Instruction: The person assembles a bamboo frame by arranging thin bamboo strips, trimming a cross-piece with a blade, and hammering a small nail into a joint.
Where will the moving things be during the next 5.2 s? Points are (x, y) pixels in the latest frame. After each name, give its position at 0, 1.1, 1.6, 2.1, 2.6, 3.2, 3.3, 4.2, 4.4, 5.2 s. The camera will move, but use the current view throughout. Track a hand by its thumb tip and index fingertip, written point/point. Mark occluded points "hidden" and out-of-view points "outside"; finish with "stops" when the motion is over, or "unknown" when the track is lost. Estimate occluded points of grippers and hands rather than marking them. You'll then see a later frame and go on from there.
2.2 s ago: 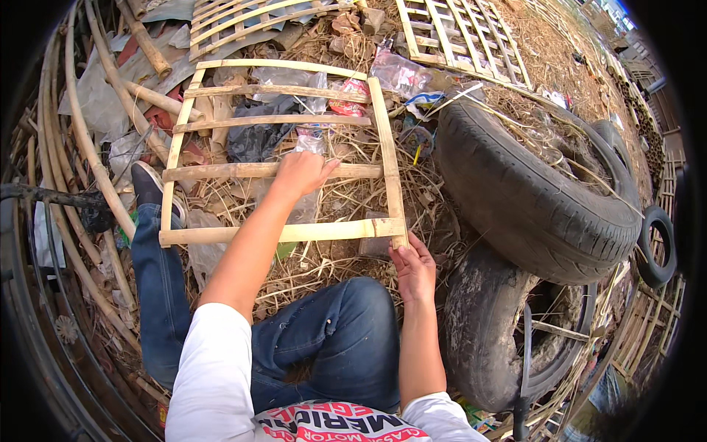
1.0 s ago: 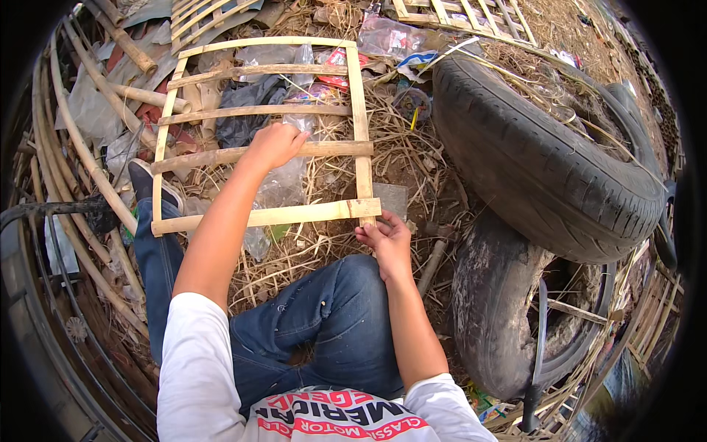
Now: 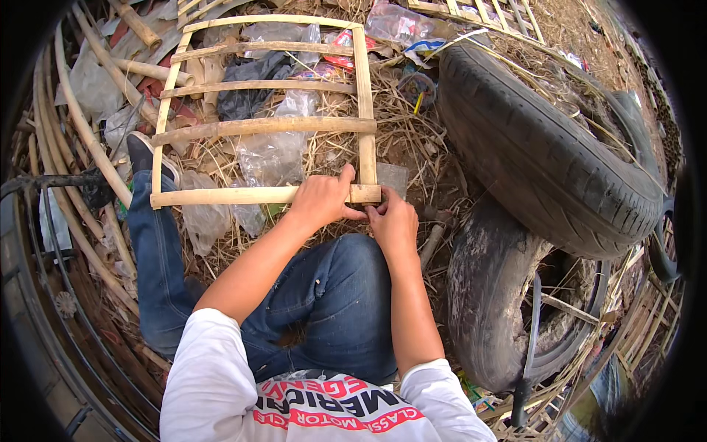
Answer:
left hand: (361, 219)/(343, 175) (368, 216)/(341, 192) (370, 216)/(343, 185) (370, 216)/(341, 186) (370, 216)/(350, 179) (370, 212)/(355, 175) (370, 213)/(355, 175) (369, 211)/(350, 181) (371, 210)/(347, 185) (371, 210)/(345, 188)
right hand: (372, 210)/(382, 190) (375, 210)/(378, 183) (377, 207)/(381, 183) (375, 206)/(383, 186) (377, 209)/(382, 184) (377, 209)/(380, 186) (377, 209)/(380, 186) (365, 152)/(372, 151) (364, 150)/(371, 153) (371, 150)/(378, 153)

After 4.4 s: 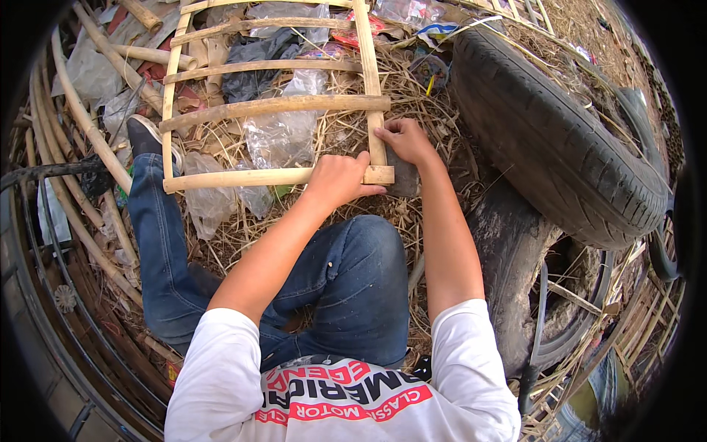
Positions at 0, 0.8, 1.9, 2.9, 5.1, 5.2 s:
bamboo slat frame: (276, 88) (270, 90) (275, 90) (274, 89) (273, 108) (272, 108)

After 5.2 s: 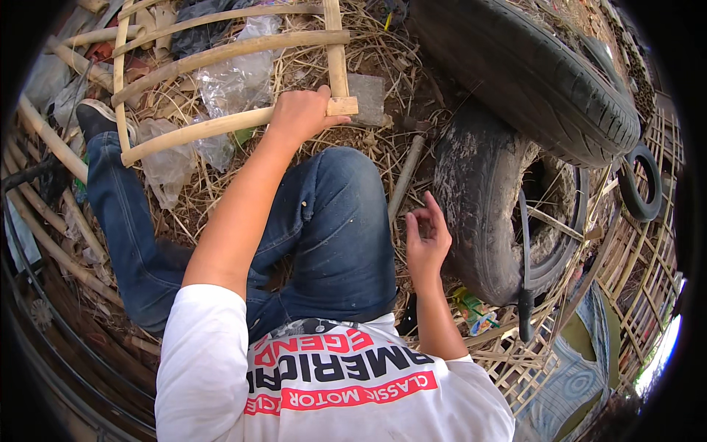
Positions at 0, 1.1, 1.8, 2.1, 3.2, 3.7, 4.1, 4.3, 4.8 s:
ball-peen hammer: (409, 168) (409, 168) (411, 163) (411, 162) (399, 126) (356, 119) (346, 123) (339, 128) (370, 127)
left hand: (348, 122)/(318, 102) (346, 110)/(343, 99) stops
right hand: (409, 213)/(416, 200) (352, 105)/(355, 101) (382, 120)/(380, 109) (394, 188)/(417, 176) (406, 183)/(424, 159) (396, 180)/(405, 147) (394, 183)/(404, 151) (394, 183)/(401, 150) (398, 176)/(413, 155)

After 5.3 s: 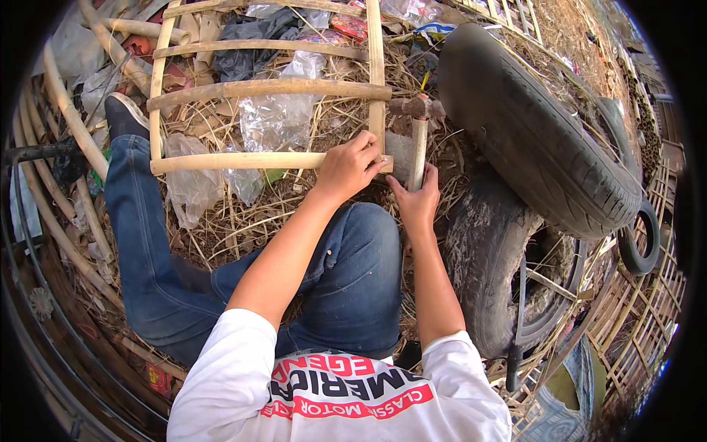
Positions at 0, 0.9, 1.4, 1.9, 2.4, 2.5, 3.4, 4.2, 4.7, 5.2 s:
ball-peen hammer: (418, 152) (430, 175) (424, 189) (423, 189) (425, 170) (421, 168) (428, 169) (427, 167) (426, 169) (415, 142)
small nail: (383, 161) (387, 154) (388, 154) (389, 154) (390, 154) (387, 154) hidden hidden hidden (381, 141)
left hand: (382, 164)/(376, 152) (388, 157)/(379, 152) (387, 156)/(381, 150) (385, 158)/(380, 151) (389, 156)/(381, 151) (388, 157)/(379, 151) (388, 141)/(382, 134) (386, 141)/(387, 130) (387, 142)/(382, 132) (382, 144)/(370, 140)
right hand: (390, 178)/(418, 167) (418, 201)/(433, 190) (422, 227)/(437, 196) (423, 224)/(435, 193) (393, 188)/(421, 181) (392, 185)/(419, 177) (428, 196)/(443, 166) (428, 197)/(441, 165) (424, 193)/(437, 171) (388, 167)/(417, 151)

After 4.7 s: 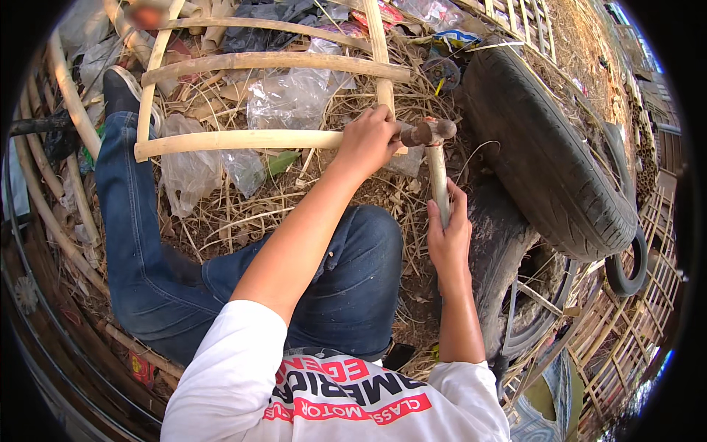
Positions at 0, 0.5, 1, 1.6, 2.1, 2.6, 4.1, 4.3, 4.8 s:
bamboo slat frame: (271, 60) (283, 53) (289, 52) (283, 54) (277, 55) (275, 59) (268, 62) (271, 59) (278, 57)
ball-peen hammer: (437, 177) (426, 147) (420, 141) (432, 162) (437, 182) (440, 176) (439, 235) (420, 268) (412, 268)
left hand: (398, 144)/(395, 133) (394, 146)/(381, 140) (392, 146)/(380, 137) (389, 145)/(378, 140) (392, 146)/(383, 139) (395, 146)/(388, 138) (399, 147)/(389, 140) (399, 146)/(386, 137) (385, 157)/(384, 120)
right hand: (433, 201)/(448, 181) (397, 170)/(426, 157) (392, 160)/(422, 147) (416, 178)/(434, 166) (433, 211)/(451, 186) (434, 206)/(451, 180) (422, 253)/(437, 240) (407, 279)/(417, 267) (403, 298)/(421, 282)

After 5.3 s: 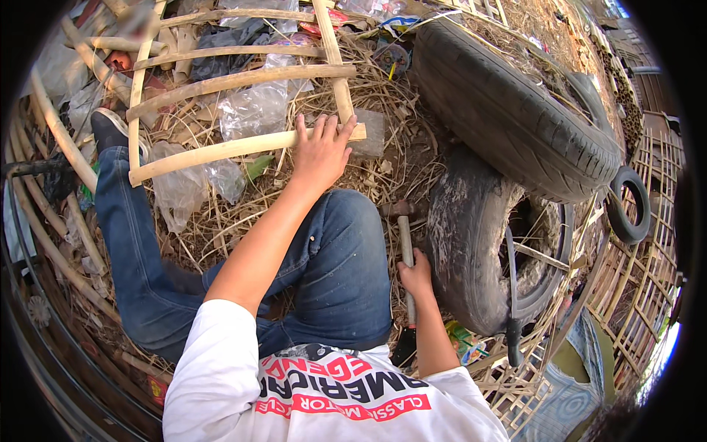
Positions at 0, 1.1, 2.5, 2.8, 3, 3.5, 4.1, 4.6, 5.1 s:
bamboo slat frame: (237, 75) (240, 77) (237, 78) (234, 79) (235, 80) (232, 87) (232, 89) stops
ball-peen hammer: (407, 245) (431, 178) (394, 151) (394, 151) (392, 149) (397, 154) (393, 156) (398, 155) (400, 156)
left hand: (348, 149)/(352, 116) (360, 131)/(352, 128) stops
right hand: (400, 263)/(414, 247) (422, 204)/(441, 171) (393, 170)/(402, 144) (396, 169)/(404, 141) (393, 171)/(403, 142) (395, 171)/(407, 144) (394, 175)/(404, 148) stops

